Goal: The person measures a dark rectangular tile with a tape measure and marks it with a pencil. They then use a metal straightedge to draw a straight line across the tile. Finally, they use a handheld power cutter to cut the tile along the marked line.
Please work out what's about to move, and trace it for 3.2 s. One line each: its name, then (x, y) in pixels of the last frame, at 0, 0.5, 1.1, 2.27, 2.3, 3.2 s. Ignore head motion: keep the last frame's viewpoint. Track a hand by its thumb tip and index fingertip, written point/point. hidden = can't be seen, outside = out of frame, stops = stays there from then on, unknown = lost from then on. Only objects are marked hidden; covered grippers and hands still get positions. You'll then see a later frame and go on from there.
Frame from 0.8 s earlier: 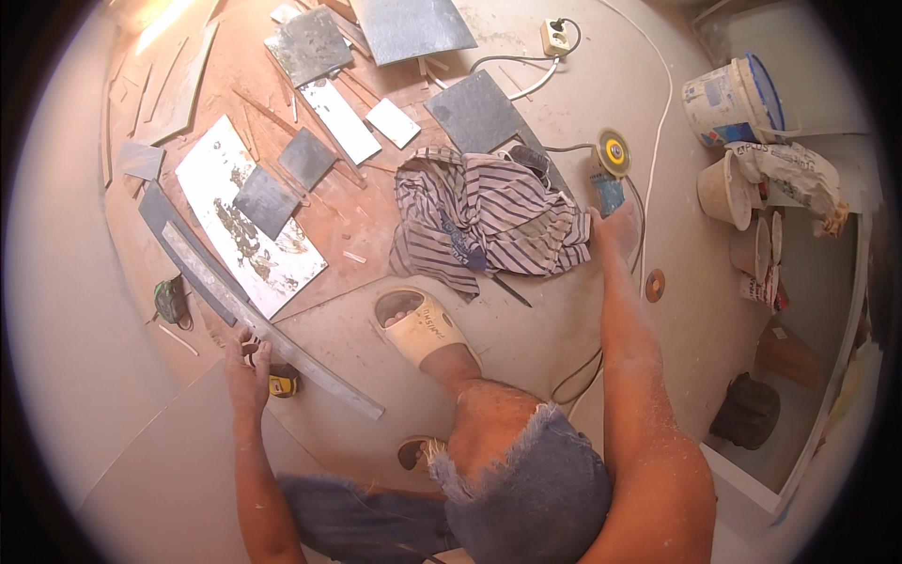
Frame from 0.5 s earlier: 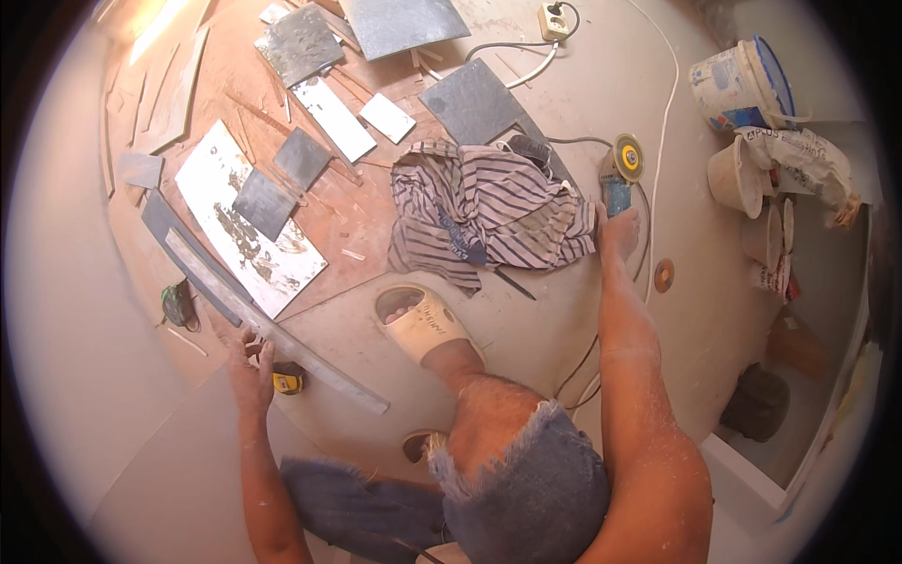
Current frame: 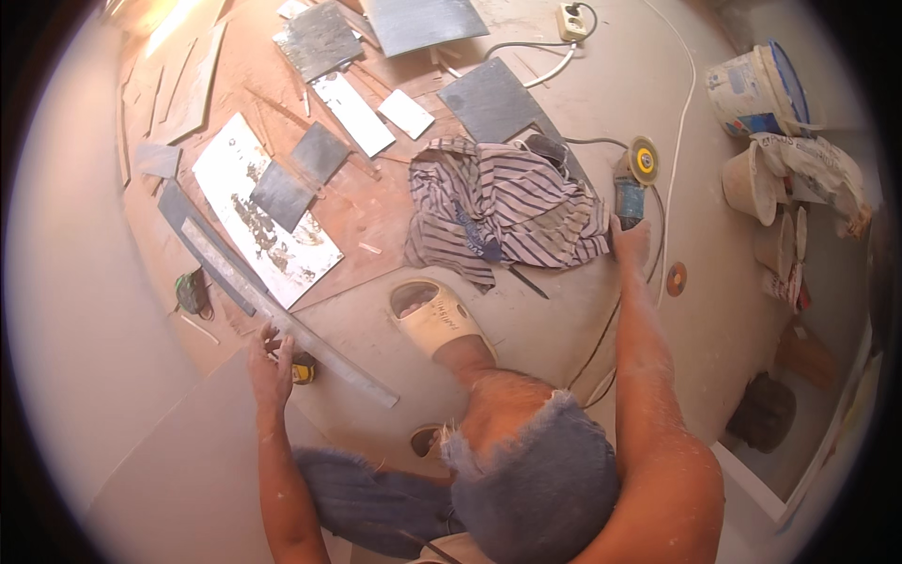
blue angle grinder with yellow disc: (633, 185) (618, 207) stops
green and black dust mask: (192, 292) (192, 292) (192, 292) (276, 342) (276, 343) (284, 350)
left hand: (288, 341)/(269, 323) (301, 337)/(280, 325) (261, 314)/(249, 319) (285, 337)/(254, 342) (293, 341)/(262, 346) (352, 371)/(351, 396)
right hand: (613, 217)/(641, 224) (634, 241)/(652, 245) (384, 248)/(394, 239) (444, 301)/(452, 294) (462, 310)/(469, 303) (550, 467)/(547, 424)

